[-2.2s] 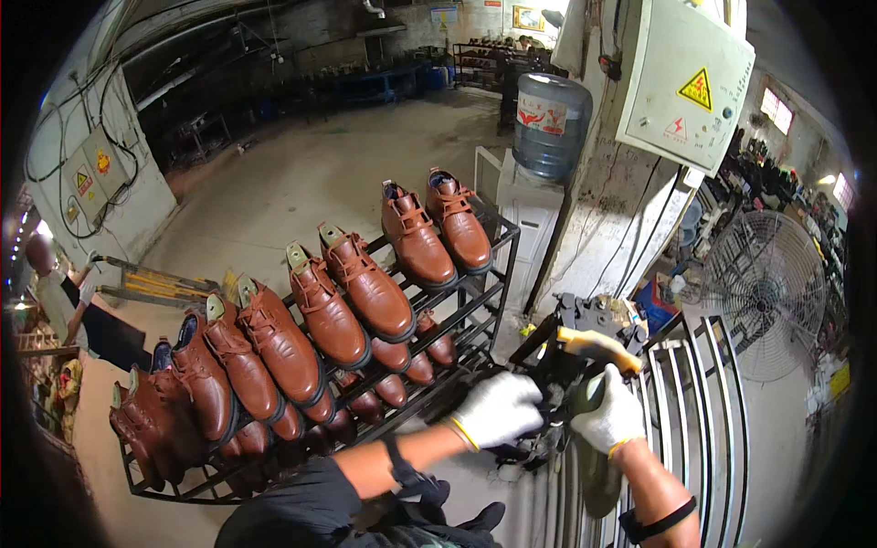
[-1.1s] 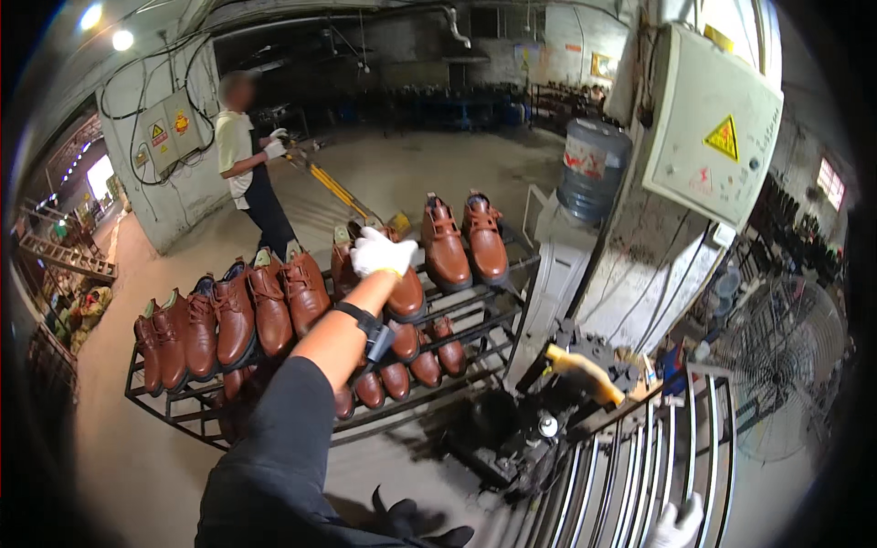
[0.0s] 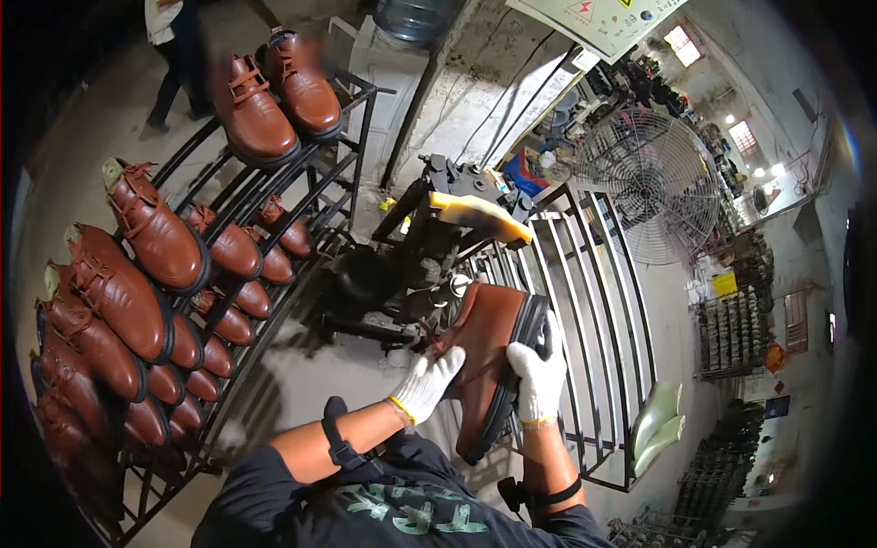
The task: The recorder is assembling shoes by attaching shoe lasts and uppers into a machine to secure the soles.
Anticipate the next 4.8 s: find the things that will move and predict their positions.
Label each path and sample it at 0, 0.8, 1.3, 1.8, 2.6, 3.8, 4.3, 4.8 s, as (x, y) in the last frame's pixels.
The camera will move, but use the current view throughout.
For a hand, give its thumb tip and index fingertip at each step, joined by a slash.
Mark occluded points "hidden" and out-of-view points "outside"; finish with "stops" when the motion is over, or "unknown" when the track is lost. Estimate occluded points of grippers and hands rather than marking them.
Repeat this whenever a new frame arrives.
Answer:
brown leather shoe: (491, 363) (493, 334) (467, 343) (465, 340) (457, 352) (336, 429) (188, 188) (200, 175)
green plastic shoe last: hidden hidden hidden hidden hidden (443, 321) (487, 310) (502, 301)
left hand: (438, 375)/(451, 347) (453, 313)/(459, 285) (447, 327)/(443, 301) (456, 353)/(445, 310) (514, 316)/(513, 299) (318, 466)/(283, 441) (183, 130)/(161, 125) (162, 203)/(123, 229)
right hand: (510, 344)/(542, 308) (490, 313)/(501, 275) (473, 337)/(472, 312) (468, 359)/(463, 338) (458, 356)/(468, 335) (351, 448)/(346, 359) (419, 359)/(439, 351) (498, 305)/(511, 248)

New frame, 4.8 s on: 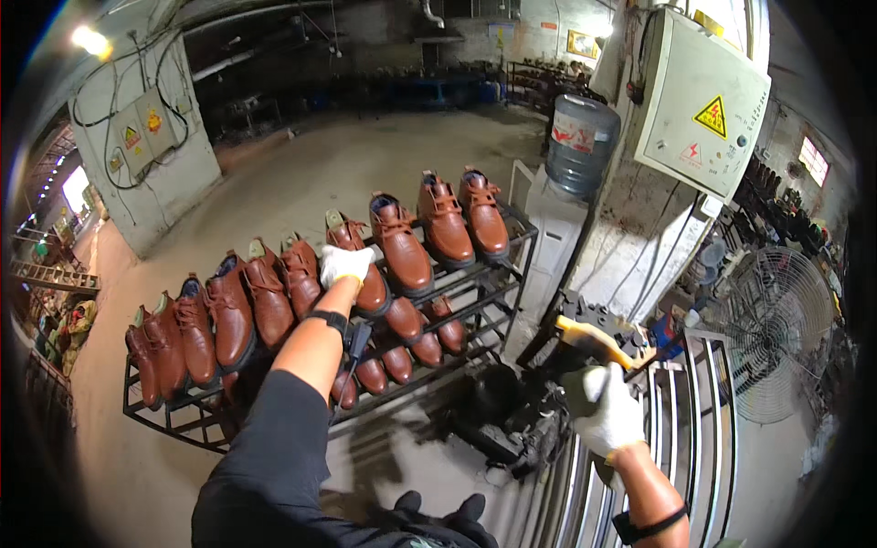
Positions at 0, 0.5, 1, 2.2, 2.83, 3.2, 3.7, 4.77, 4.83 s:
brown leather shoe: (356, 267) (351, 312) (569, 470) (570, 430) (557, 431) (557, 436) (448, 482) (375, 262) (375, 262)
green plastic shoe last: (589, 404) (610, 491) outside outside stops
green plastic shoe last: hidden hidden hidden hidden hidden hidden (571, 430) (598, 431) (613, 422)
left hand: (370, 255)/(332, 255) (395, 368)/(417, 369) (553, 461)/(573, 448) (565, 406)/(564, 383) (551, 419)/(554, 392) (547, 452)/(547, 414) (411, 455)/(434, 453) (488, 378)/(490, 368) (539, 430)/(546, 420)
right hand: (588, 413)/(613, 370) (615, 501)/(614, 490) outside (581, 413)/(584, 399) (563, 433)/(575, 414) (560, 450)/(553, 444) (428, 527)/(445, 497) (593, 413)/(627, 367) (615, 417)/(639, 375)

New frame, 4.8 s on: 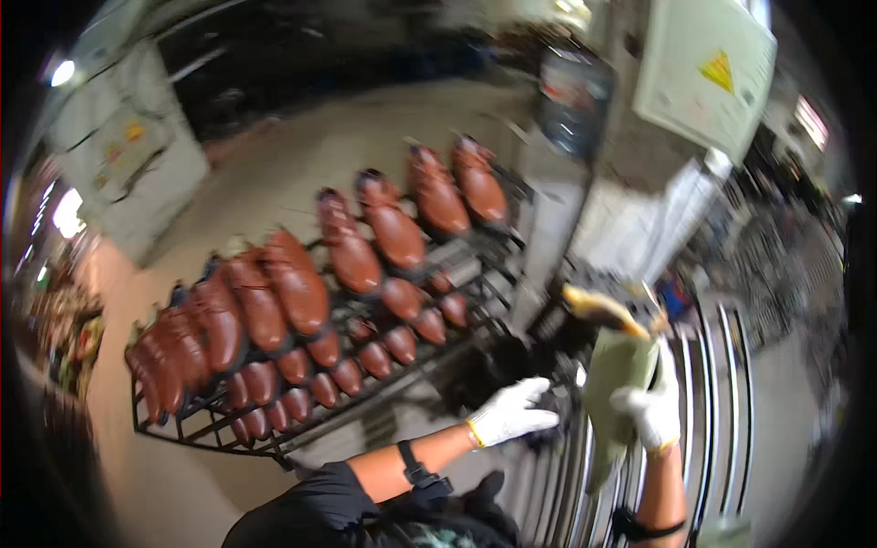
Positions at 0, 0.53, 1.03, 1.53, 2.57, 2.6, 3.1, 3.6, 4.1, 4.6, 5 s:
brown leather shoe: (296, 282) (288, 284) (282, 285) (474, 401) (575, 404) (577, 406) (551, 410) (550, 408) (558, 401) (465, 487) (409, 464)
green plastic shoe last: (615, 400) (727, 463) (728, 470) (730, 478) stops
left hand: (535, 404)/(541, 393) (569, 448)/(579, 423) (276, 252)/(236, 258) (415, 390)/(427, 383) (549, 382)/(550, 358) (550, 384)/(552, 359) (539, 384)/(545, 367) (535, 421)/(545, 409) (537, 432)/(534, 378) (485, 503)/(483, 493) (387, 416)/(383, 413)
right hand: (616, 389)/(637, 339) (717, 450)/(723, 462) (638, 381)/(650, 363) (488, 393)/(521, 359) (578, 379)/(592, 356) (577, 383)/(584, 365) (561, 396)/(563, 380) (546, 436)/(541, 427) (547, 427)/(557, 420) (434, 525)/(459, 489) (407, 502)/(445, 436)

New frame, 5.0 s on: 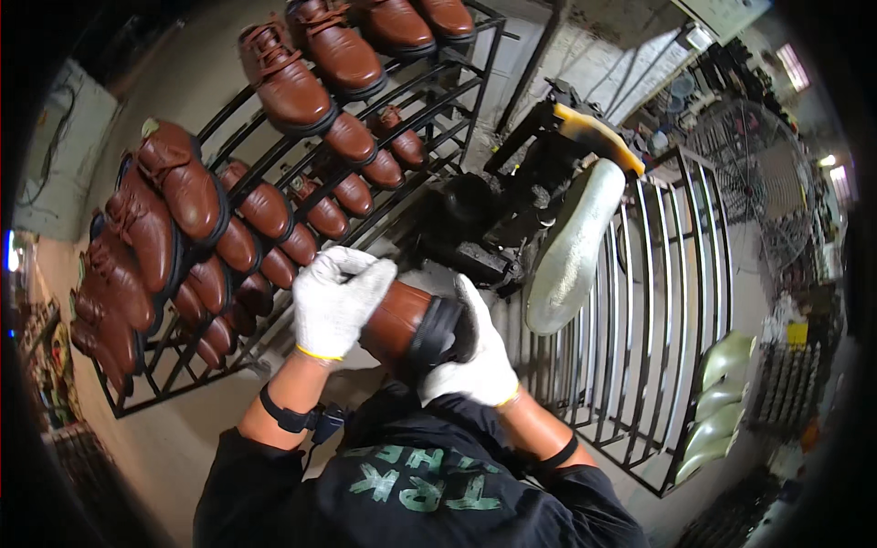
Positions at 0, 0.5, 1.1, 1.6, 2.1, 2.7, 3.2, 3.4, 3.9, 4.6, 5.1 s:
brown leather shoe: (408, 329) (376, 303) (226, 115) stops
brown leather shoe: (185, 181) (185, 181) (185, 181) (185, 181) (185, 181) (185, 220) (529, 249) (608, 270) (604, 239) (579, 248) (574, 256)
green plastic shoe last: (573, 249) (573, 249) (604, 244) (661, 257) hidden hidden (729, 317) stops
left hand: (384, 269)/(378, 266) (336, 303)/(321, 278) (292, 125)/(265, 113) (623, 308)/(621, 273) (400, 174)/(384, 154) (158, 190)/(181, 181) (471, 299)/(475, 270) (492, 299)/(494, 277) (539, 233)/(539, 225) (558, 248)/(551, 210) (552, 264)/(556, 256)
right hand: (425, 378)/(453, 287) (401, 261)/(418, 205) (581, 228)/(620, 173) (665, 260)/(684, 250) (721, 296)/(726, 300) (479, 244)/(485, 209) (549, 230)/(581, 193) (626, 242)/(653, 218) (599, 205)/(646, 168) (593, 232)/(593, 211) (576, 266)/(577, 252)

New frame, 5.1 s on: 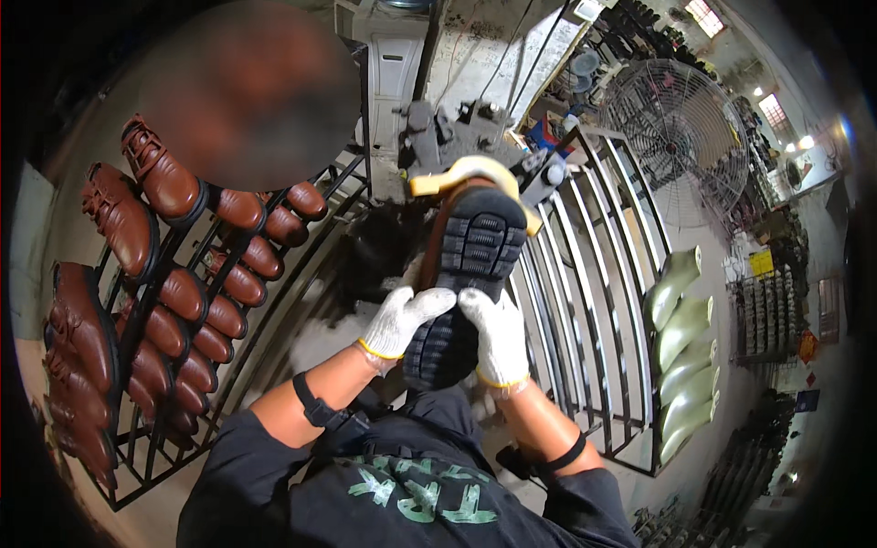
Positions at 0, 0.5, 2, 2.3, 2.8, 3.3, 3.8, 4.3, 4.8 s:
brown leather shoe: (463, 285) (429, 389) (100, 277) stops
brown leather shoe: (97, 363) (97, 363) (97, 363) (96, 366) (76, 372) stops
brown leather shoe: (92, 403) (92, 403) (92, 403) (92, 403) (92, 388) (88, 406) (113, 346) (426, 301) (497, 291)
green plastic shoe last: hidden (471, 270) (498, 255) (506, 251) (502, 235) (484, 266) (579, 273) (656, 272) (660, 268)
left hand: (441, 299)/(448, 287) (382, 438)/(394, 355) (77, 322)/(60, 337) (82, 352)/(70, 372) (64, 374)/(52, 393) (77, 396)/(72, 402) (96, 372)/(110, 349) (431, 322)/(455, 254) (463, 303)/(468, 292)
right hand: (466, 296)/(466, 280) (410, 427)/(408, 402) (488, 241)/(520, 177) (494, 237)/(518, 178) (492, 228)/(518, 175) (476, 218)/(480, 172) (576, 284)/(570, 266) (643, 278)/(637, 273) (520, 249)/(543, 217)

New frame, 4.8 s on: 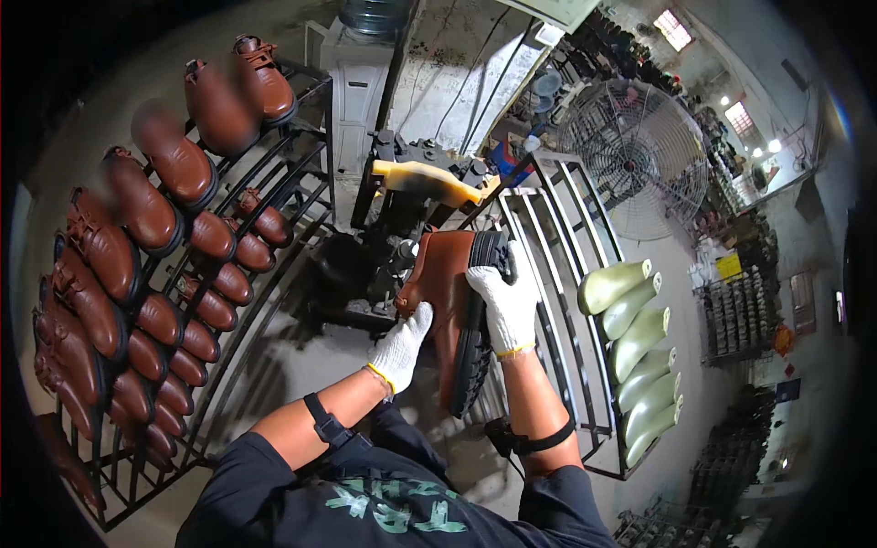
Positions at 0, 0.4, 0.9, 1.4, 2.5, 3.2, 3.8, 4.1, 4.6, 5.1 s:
brown leather shoe: (456, 312) (456, 293) (450, 282) (424, 306) (417, 292) (408, 298) (363, 421) (290, 452) (210, 481) (173, 476)
left hand: (424, 324)/(429, 313) (429, 293)/(454, 300) (396, 275)/(402, 266) (398, 277)/(400, 252) (411, 331)/(401, 288) (450, 246)/(451, 227) (386, 432)/(378, 402) (228, 419)/(228, 388) (181, 484)/(157, 439) (172, 506)/(154, 497)
right hand: (474, 275)/(497, 244) (461, 238)/(499, 208) (420, 241)/(473, 195) (429, 283)/(424, 267) (422, 318)/(422, 305) (403, 334)/(415, 311) (358, 469)/(364, 397) (336, 502)/(300, 430) (230, 502)/(217, 423) (180, 470)/(156, 410)

